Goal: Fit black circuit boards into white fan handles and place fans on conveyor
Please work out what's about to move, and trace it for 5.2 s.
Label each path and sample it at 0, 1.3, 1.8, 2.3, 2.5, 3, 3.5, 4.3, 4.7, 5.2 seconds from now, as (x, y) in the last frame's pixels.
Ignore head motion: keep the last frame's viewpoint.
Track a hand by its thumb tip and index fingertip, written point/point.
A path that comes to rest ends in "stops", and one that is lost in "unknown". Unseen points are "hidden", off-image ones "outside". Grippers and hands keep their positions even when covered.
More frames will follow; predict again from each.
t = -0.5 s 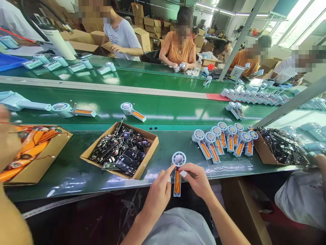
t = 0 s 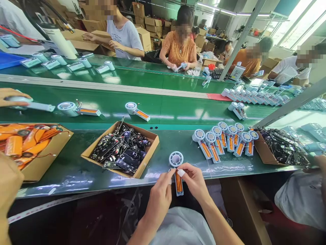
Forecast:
white handheld fan with orange battery: (178, 171) (180, 171) (181, 171) (181, 171) (181, 172) (179, 168) (180, 168) (181, 167) stops
black circuit board: (174, 171) (167, 175) (168, 175) (192, 182) (193, 182) (196, 167) (187, 183) (187, 178) (188, 176) (187, 175)
left hand: (167, 182)/(176, 170) (169, 174)/(177, 169) (170, 174)/(177, 170) (179, 173)/(175, 165) (182, 170)/(178, 167) (182, 168)/(179, 164) (180, 168)/(180, 164) (181, 169)/(181, 167) (180, 168)/(179, 160) (181, 166)/(180, 160)
right hand: (179, 170)/(176, 171) (179, 168)/(172, 168) (177, 168)/(173, 169) (185, 169)/(184, 168) (188, 170)/(187, 169) (191, 167)/(190, 159) (181, 186)/(189, 194) (186, 180)/(184, 182) (185, 177)/(185, 167) (187, 179)/(185, 169)

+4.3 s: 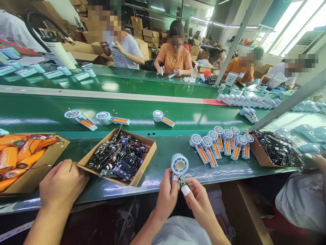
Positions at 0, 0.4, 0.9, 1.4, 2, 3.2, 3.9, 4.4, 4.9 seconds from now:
white handheld fan with orange battery: (178, 173) (177, 170) (179, 170) (181, 170) (180, 165) (178, 156) (167, 157) stops
black circuit board: (183, 183) (185, 181) (184, 180) (187, 179) (184, 172) (180, 162) (171, 164) stops
white handheld fan with orange battery: (199, 147) (199, 147) (199, 147) (199, 147) (199, 147) (199, 147) (199, 147) (192, 158) (193, 166)
black circuit board: hidden hidden hidden hidden hidden hidden hidden (140, 142) (177, 175)
left hand: (178, 175)/(178, 173) (177, 174)/(176, 166) (178, 171)/(177, 166) (179, 166)/(181, 167) (180, 166)/(177, 160) (178, 157)/(178, 162) (140, 148)/(138, 154) (135, 145)/(136, 142) (181, 175)/(180, 169)
right hand: (183, 185)/(181, 188) (183, 182)/(182, 172) (184, 185)/(183, 174) (188, 187)/(187, 172) (186, 181)/(182, 163) (181, 168)/(181, 154) (176, 171)/(176, 156) (196, 161)/(191, 159) (199, 161)/(196, 163)

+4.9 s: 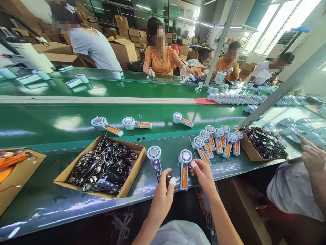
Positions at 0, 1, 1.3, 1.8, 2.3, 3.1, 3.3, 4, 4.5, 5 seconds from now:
white handheld fan with orange battery: (185, 167) (189, 168) (188, 167) (187, 174) (187, 176) stops
black circuit board: (169, 179) (178, 173) (183, 175) (176, 166) (173, 180) (175, 176) (175, 176) (181, 177) stops
left hand: (173, 178)/(172, 172) (180, 172)/(182, 173) (186, 174)/(188, 169) (184, 163)/(184, 168) (177, 179)/(179, 181) (184, 174)/(183, 178) (184, 174)/(181, 181) (178, 182)/(183, 183) (178, 181)/(181, 188) (177, 181)/(183, 183)
right hand: (191, 162)/(189, 164) (196, 173)/(190, 167) (192, 169)/(191, 169) (192, 182)/(185, 182) (187, 174)/(182, 173) (187, 178)/(180, 175) (188, 178)/(180, 177) (187, 176)/(182, 180) (186, 175)/(180, 176) (186, 176)/(179, 178)

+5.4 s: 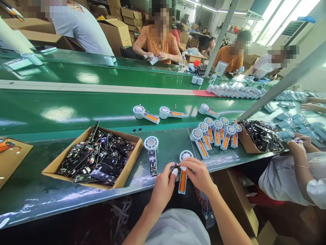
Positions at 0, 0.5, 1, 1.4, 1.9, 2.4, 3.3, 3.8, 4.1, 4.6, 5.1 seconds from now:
left hand: (174, 171)/(177, 167) (178, 171)/(182, 171) (178, 173)/(181, 172) (176, 175)/(177, 168) (176, 173)/(179, 168) (173, 178)/(183, 174) (171, 175)/(175, 165) (170, 174)/(175, 165) (172, 174)/(180, 167) (173, 171)/(180, 167) (176, 170)/(182, 165)
right hand: (185, 165)/(177, 166) (185, 170)/(177, 169) (185, 171)/(180, 172) (187, 167)/(182, 169) (186, 166)/(181, 166) (188, 168)/(179, 163) (187, 166)/(179, 164) (184, 166)/(179, 167) (185, 167)/(182, 173) (185, 166)/(177, 165) (185, 164)/(178, 163)

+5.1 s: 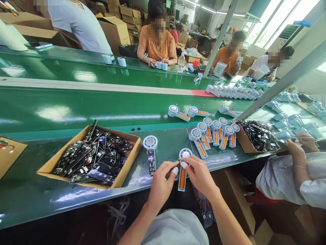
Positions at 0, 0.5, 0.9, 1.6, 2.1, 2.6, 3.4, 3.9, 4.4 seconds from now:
white handheld fan with orange battery: (151, 154) (151, 154) (151, 154) (151, 154) (151, 154) (151, 154) (155, 126) (172, 99) (172, 99)
black circuit board: (151, 162) (151, 162) (151, 162) (151, 162) (151, 162) (151, 162) (157, 130) (175, 103) (175, 103)
white handheld fan with orange battery: (184, 167) (184, 170) (182, 165) (182, 168) (182, 161) (176, 157) (164, 119) (177, 95) (177, 95)
black circuit board: (173, 169) (193, 186) (199, 169) (189, 182) (188, 171) (178, 163) (165, 124) (179, 100) (179, 100)
white handheld fan with orange battery: (178, 113) (178, 113) (178, 113) (178, 113) (178, 113) (178, 113) (178, 113) (178, 113) (203, 104)
white handheld fan with orange battery: (197, 112) (197, 112) (197, 112) (197, 112) (197, 112) (197, 112) (197, 112) (197, 112) (207, 103)
left hand: (175, 169)/(181, 164) (189, 172)/(188, 170) (181, 164)/(181, 160) (184, 173)/(183, 163) (179, 165)/(179, 157) (177, 161)/(178, 154) (139, 156)/(148, 153) unknown
right hand: (184, 163)/(177, 163) (185, 174)/(185, 174) (196, 168)/(192, 163) (187, 168)/(189, 186) (187, 175)/(185, 161) (183, 173)/(181, 153) (158, 135)/(161, 131) (189, 101)/(192, 96) (206, 110)/(206, 109)

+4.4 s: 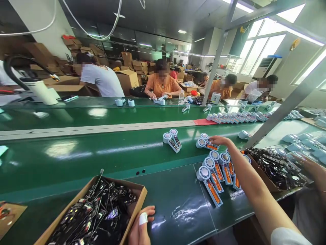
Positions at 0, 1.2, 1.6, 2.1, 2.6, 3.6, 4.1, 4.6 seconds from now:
white handheld fan with orange battery: (206, 144) (189, 189) (189, 194) (187, 193) (190, 206) (189, 205) (184, 219) (185, 218)
white handheld fan with orange battery: (210, 139) (199, 183) (198, 189) stops
black circuit board: hidden hidden (162, 205) (164, 209) (162, 216) (168, 230) (170, 225) (169, 217)
left hand: (145, 215)/(153, 213) (98, 177)/(102, 176) (147, 218)/(158, 205) (159, 218)/(163, 209) (162, 226)/(159, 231) (173, 235)/(174, 231) (176, 223)/(176, 226) (184, 214)/(181, 225)
right hand: (209, 141)/(209, 139) (194, 197)/(199, 179) (199, 210)/(196, 195) (191, 193)/(186, 192) (202, 212)/(195, 208) (194, 214)/(186, 215) (186, 219)/(181, 220) (185, 222)/(175, 218)

